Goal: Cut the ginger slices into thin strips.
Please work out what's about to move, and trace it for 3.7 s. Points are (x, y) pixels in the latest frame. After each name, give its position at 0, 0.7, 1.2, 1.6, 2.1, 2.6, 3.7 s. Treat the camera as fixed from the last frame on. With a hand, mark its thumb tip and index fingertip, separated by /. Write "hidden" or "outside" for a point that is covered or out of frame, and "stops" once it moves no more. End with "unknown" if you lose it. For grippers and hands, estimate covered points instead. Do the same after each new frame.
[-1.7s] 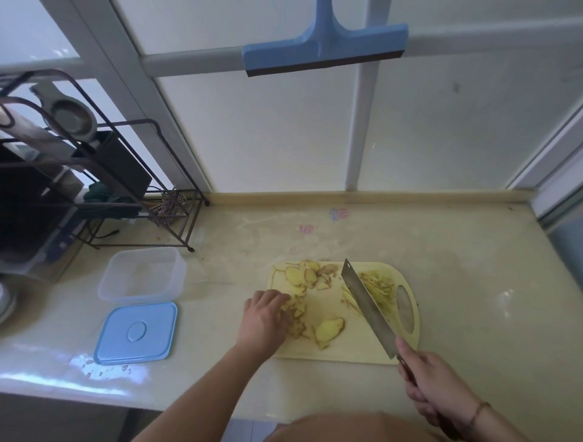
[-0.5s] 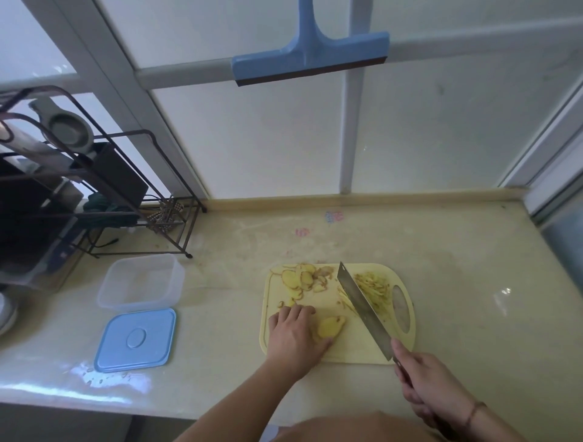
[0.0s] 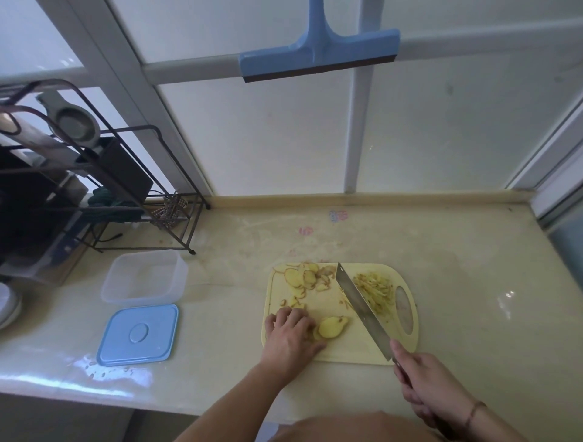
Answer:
left hand: (326, 345)/(314, 331) (320, 345)/(314, 344) (323, 326)/(322, 321) (325, 320)/(323, 310) (327, 325)/(317, 318) (302, 304)/(302, 305) (342, 327)/(331, 317)

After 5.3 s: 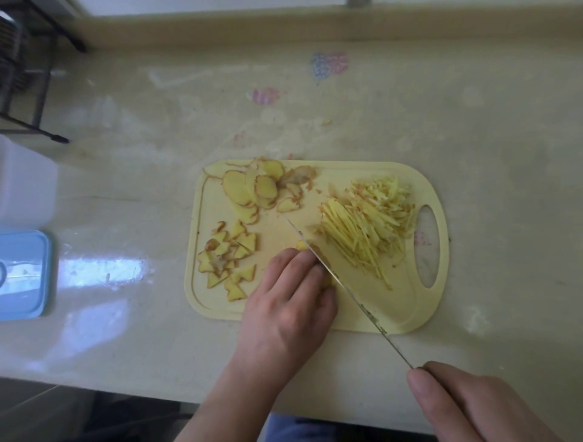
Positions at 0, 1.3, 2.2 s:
left hand: (322, 280)/(319, 266) (312, 267)/(314, 260) unknown

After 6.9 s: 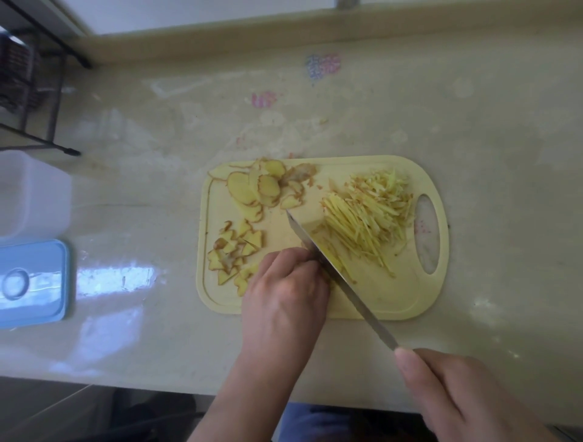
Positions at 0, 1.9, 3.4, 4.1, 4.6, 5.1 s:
kitchen knife with dark handle: hidden (351, 303) (359, 281) (345, 308) (343, 307) (345, 313)
small stack of ginger slices: (327, 263) (323, 266) (318, 283) stops
left hand: (314, 269)/(318, 272) (303, 281)/(310, 280) (300, 272)/(313, 270) (304, 282)/(311, 278) (302, 283)/(308, 283) (305, 274)/(313, 270)

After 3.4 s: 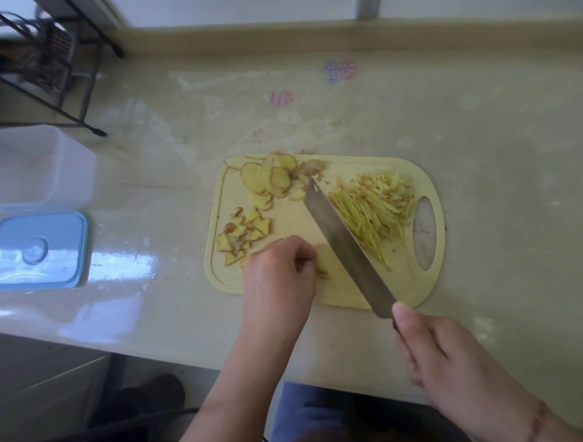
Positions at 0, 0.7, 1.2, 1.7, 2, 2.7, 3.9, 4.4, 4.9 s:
kitchen knife with dark handle: (358, 267) (343, 291) (341, 289) (342, 294) (355, 292) (353, 287) (353, 287) (367, 274) (370, 278)
small stack of ginger slices: (319, 271) (319, 268) (321, 271) (321, 269) (322, 268) (325, 267) (324, 263) (329, 253) (330, 253)
left hand: (303, 260)/(315, 257) (306, 269)/(313, 266) (305, 269)/(310, 270) (308, 262)/(315, 258) (309, 266)/(320, 260) (314, 271)/(314, 265) (314, 265)/(317, 266) (323, 263)/(321, 255) (327, 262)/(326, 254)
right hand: (398, 307)/(408, 351) (394, 343)/(398, 369) (390, 344)/(393, 368) (401, 350)/(390, 365) (408, 339)/(415, 371) (403, 327)/(420, 361) (398, 341)/(416, 366) (418, 330)/(429, 367) (421, 338)/(434, 370)

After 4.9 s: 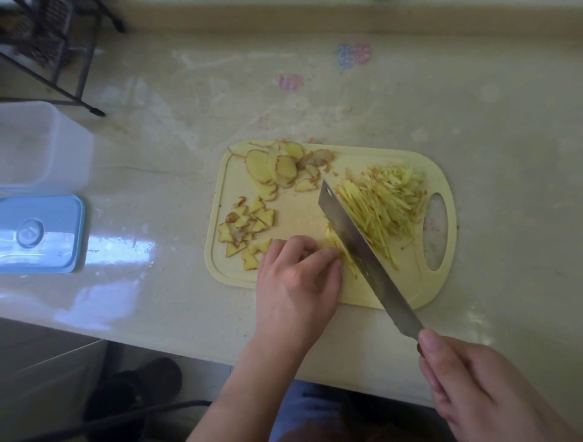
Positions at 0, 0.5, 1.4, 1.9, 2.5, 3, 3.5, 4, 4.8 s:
kitchen knife with dark handle: (378, 277) (379, 276) (388, 281) (369, 272) (352, 270) (350, 272) (348, 268) (372, 274) (364, 290)
small stack of ginger slices: (335, 248) (329, 234) (330, 242) (330, 257) (331, 262) (330, 258) (333, 256) (330, 265) (333, 270)
left hand: (332, 257)/(332, 249) (321, 234)/(310, 208) (322, 251)/(329, 245) (320, 257)/(325, 248) (326, 263)/(328, 258) (324, 255)/(323, 249) (323, 251)/(329, 246) (318, 267)/(318, 256) (327, 267)/(323, 262)
right hand: (434, 344)/(441, 374) (427, 341)/(437, 375) (447, 364)/(441, 389) (422, 341)/(417, 369) (403, 340)/(399, 368) (400, 340)/(401, 365) (388, 322)/(396, 357) (420, 330)/(430, 365) (412, 350)/(437, 380)

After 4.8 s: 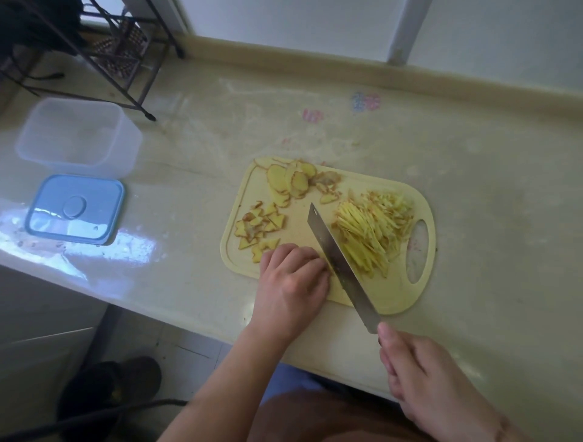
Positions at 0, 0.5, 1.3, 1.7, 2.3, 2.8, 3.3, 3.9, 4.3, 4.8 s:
kitchen knife with dark handle: (352, 284) (355, 283) (354, 279) (352, 281) (347, 279) (344, 271) (337, 278) (334, 275) (328, 266) (328, 279)
small stack of ginger slices: (328, 272) (315, 273) (314, 268) (325, 272) (332, 268) (318, 264) (324, 269) (323, 271) stops
left hand: (323, 268)/(321, 264) (326, 265)/(321, 264) (324, 260)/(320, 260) (334, 266)/(330, 263) (331, 266)/(329, 266) (309, 264)/(309, 261) (315, 263)/(317, 265) (314, 264)/(315, 266) (314, 265)/(315, 267) (315, 269)/(313, 270)
right hand: (383, 327)/(404, 368) (387, 324)/(406, 371) (390, 322)/(401, 361) (388, 326)/(398, 365) (381, 322)/(390, 369) (374, 309)/(392, 352) (371, 316)/(390, 362) (362, 314)/(385, 357) (354, 296)/(371, 352) (358, 319)/(378, 365)

